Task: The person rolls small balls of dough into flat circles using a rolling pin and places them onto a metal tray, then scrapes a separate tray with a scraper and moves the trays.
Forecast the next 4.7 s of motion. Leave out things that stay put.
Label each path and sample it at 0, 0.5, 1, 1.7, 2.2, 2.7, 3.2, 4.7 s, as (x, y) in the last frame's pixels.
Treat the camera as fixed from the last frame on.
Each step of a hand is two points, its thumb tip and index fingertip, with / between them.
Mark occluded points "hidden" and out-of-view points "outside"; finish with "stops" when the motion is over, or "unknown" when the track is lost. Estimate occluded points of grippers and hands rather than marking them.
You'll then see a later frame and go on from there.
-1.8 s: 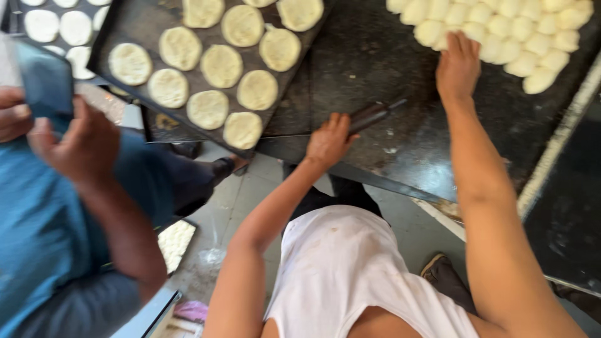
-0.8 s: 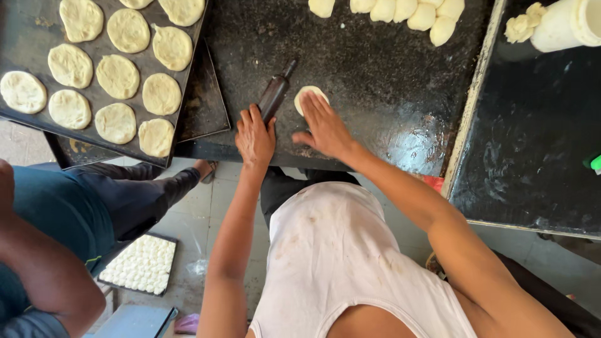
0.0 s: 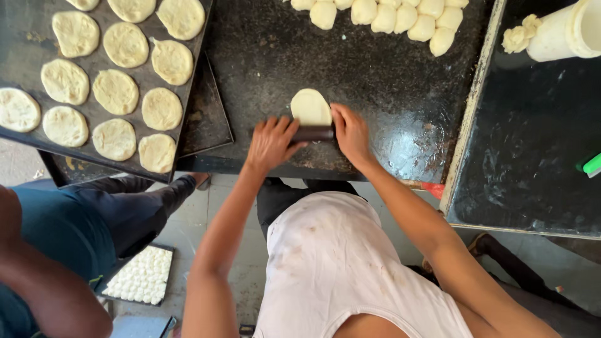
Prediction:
dark wooden rolling pin: (310, 133) (301, 122) (293, 112) (280, 105) (282, 103) (294, 103) (306, 123) (289, 110)
piece of pale dough: (311, 108) (272, 131) (21, 26) (12, 45) stops
piece of pale dough: hidden hidden hidden (335, 50) (312, 106) (310, 124) (310, 106) (2, 18)
left hand: (305, 144)/(293, 117) (267, 133)/(253, 119) (287, 145)/(278, 122) (276, 130)/(259, 107) (275, 124)/(257, 105) (290, 119)/(274, 102) (299, 132)/(286, 109) (277, 137)/(266, 112)
right hand: (334, 107)/(335, 96) (249, 118)/(250, 112) (33, 54)/(13, 44) (335, 64)/(335, 48) (320, 107)/(316, 91) (310, 116)/(315, 110) (330, 102)/(330, 95) (341, 20)/outside

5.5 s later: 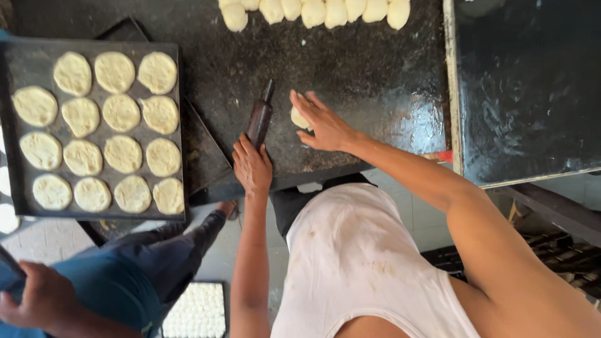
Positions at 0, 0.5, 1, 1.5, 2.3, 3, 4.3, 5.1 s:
dark wooden rolling pin: (259, 122) (281, 132) (275, 154) (271, 158) (262, 164) (302, 146) (278, 127) (287, 95)
piece of pale dough: (41, 150) (41, 150) (41, 150) (41, 150) (41, 150) (56, 160) outside outside
piece of pale dough: (36, 105) (36, 105) (36, 105) (36, 105) (36, 105) (53, 116) outside outside
piece of pale dough: (300, 116) (296, 127) (284, 119) (277, 154) (154, 112) (50, 75) outside outside
metal tray of dough rounds: (94, 130) (94, 130) (94, 130) (94, 130) (94, 130) (116, 143) outside outside
scratched dark metal tray: (202, 150) (202, 150) (202, 150) (202, 150) (202, 150) (202, 150) (202, 150) (118, 120)
left hand: (261, 145)/(239, 134) (279, 141)/(258, 127) (271, 158)/(258, 138) (261, 155)/(243, 138) (231, 205)/(212, 197) (131, 221)/(133, 217) outside (86, 171)/(68, 168)
right hand: (300, 136)/(291, 102) (292, 107)/(290, 98) (303, 119)/(305, 103) (242, 156)/(244, 150) (221, 139)/(225, 124) (299, 136)/(300, 119) (296, 110)/(299, 98) (306, 67)/(317, 60)

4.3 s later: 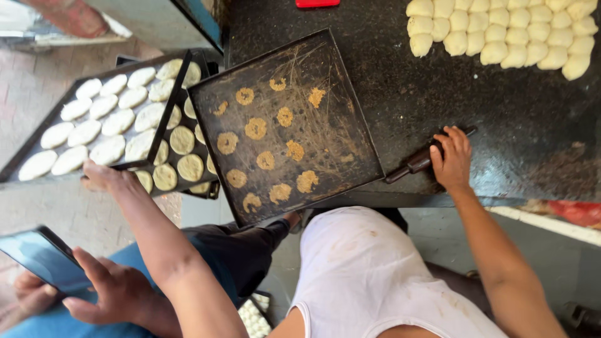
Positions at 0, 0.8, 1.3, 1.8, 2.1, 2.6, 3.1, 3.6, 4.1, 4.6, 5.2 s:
dark wooden rolling pin: (427, 156) (438, 135) (434, 57) stops
piece of pale dough: (57, 135) (93, 122) stops
piece of pale dough: (76, 109) (96, 90) stops
piece of pale dough: (89, 89) (98, 62) stops
metal tray of dough rounds: (105, 117) (137, 112) stops
scratched dark metal tray: (285, 127) (283, 113) (293, 114) (296, 112) (297, 110) stops
red-handled scraper: (317, 3) (317, 3) (310, 27) (302, 52) (319, 165) (289, 104) (278, 54) (335, 178) (287, 156) (262, 111) (269, 186)
left hand: (85, 154)/(81, 159) (217, 141)/(200, 134) (216, 130)/(207, 120) (227, 117)/(218, 105) (229, 110)/(220, 97) stops
right hand: (431, 146)/(436, 136) (445, 112)/(457, 109) unknown

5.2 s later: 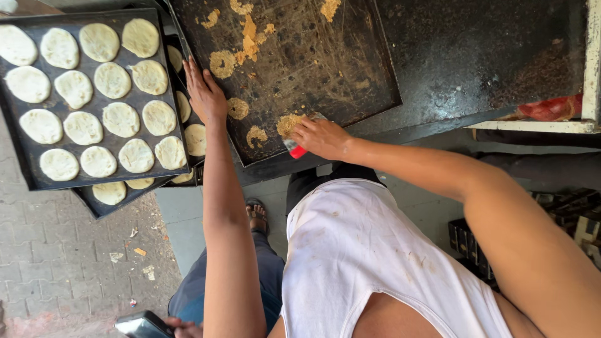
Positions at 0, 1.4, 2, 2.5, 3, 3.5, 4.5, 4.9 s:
red-handled scraper: (295, 147) (241, 133) (205, 44) (257, 81) (317, 33) outside (264, 81) (229, 22)
left hand: (204, 71)/(191, 58) (199, 67)/(194, 57) (208, 70)/(196, 61) (203, 72)/(195, 61) (202, 69)/(188, 61) (203, 76)/(188, 65) (214, 111)/(200, 98) (217, 113)/(202, 101)
right hand: (306, 139)/(300, 133) (250, 122)/(245, 114) (224, 36)/(217, 25) (276, 81)/(262, 62) (334, 27)/(328, 18) outside (279, 74)/(270, 69) (248, 18)/(241, 15)

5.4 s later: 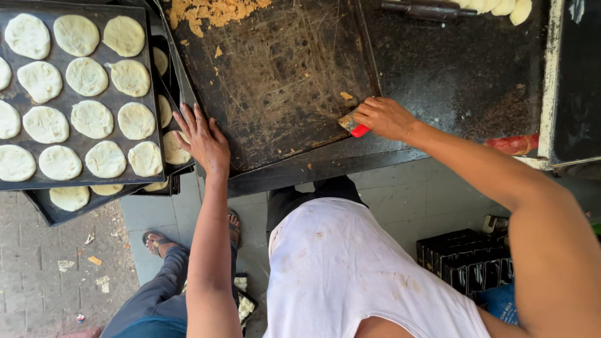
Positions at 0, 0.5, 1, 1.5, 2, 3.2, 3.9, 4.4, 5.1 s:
scratched dark metal tray: (272, 66) (284, 95) (279, 83) (276, 64) (273, 65) (276, 67) (284, 83) (307, 119) (500, 223)
red-handled scraper: (355, 126) (283, 76) (266, 154) (274, 108) (289, 107) hidden hidden hidden hidden
left hand: (210, 118)/(196, 103) (212, 125)/(197, 109) (208, 119)/(195, 103) (204, 115)/(191, 100) (200, 117)/(187, 103) (205, 126)/(191, 110) (208, 122)/(196, 110) (220, 155)/(213, 142) (396, 233)/(391, 217)
right hand: (364, 119)/(357, 117) (296, 70)/(295, 72) (267, 141)/(265, 139) (284, 109)/(283, 103) (295, 112)/(296, 105) (322, 6)/(324, 6) (372, 99)/(376, 92) (388, 130)/(396, 143) (537, 252)/(531, 259)

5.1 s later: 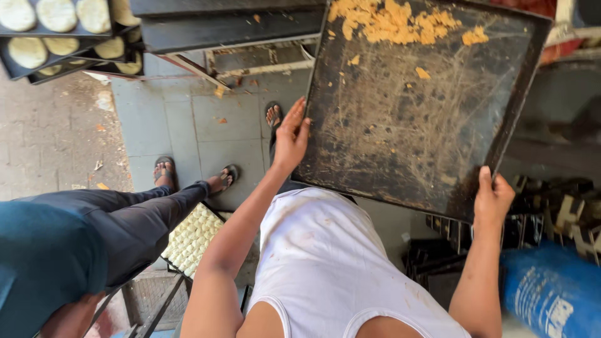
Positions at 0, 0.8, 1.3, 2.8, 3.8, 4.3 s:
scratched dark metal tray: (418, 103) (291, 153) (264, 122) (212, 70) outside outside
left hand: (305, 119)/(303, 103) (227, 159)/(229, 157) (201, 117)/(201, 120) (107, 131)/(95, 119) outside outside
right hand: (483, 168)/(477, 178) (350, 166)/(354, 171) (318, 115)/(318, 116) (331, 88)/(335, 67) outside unknown

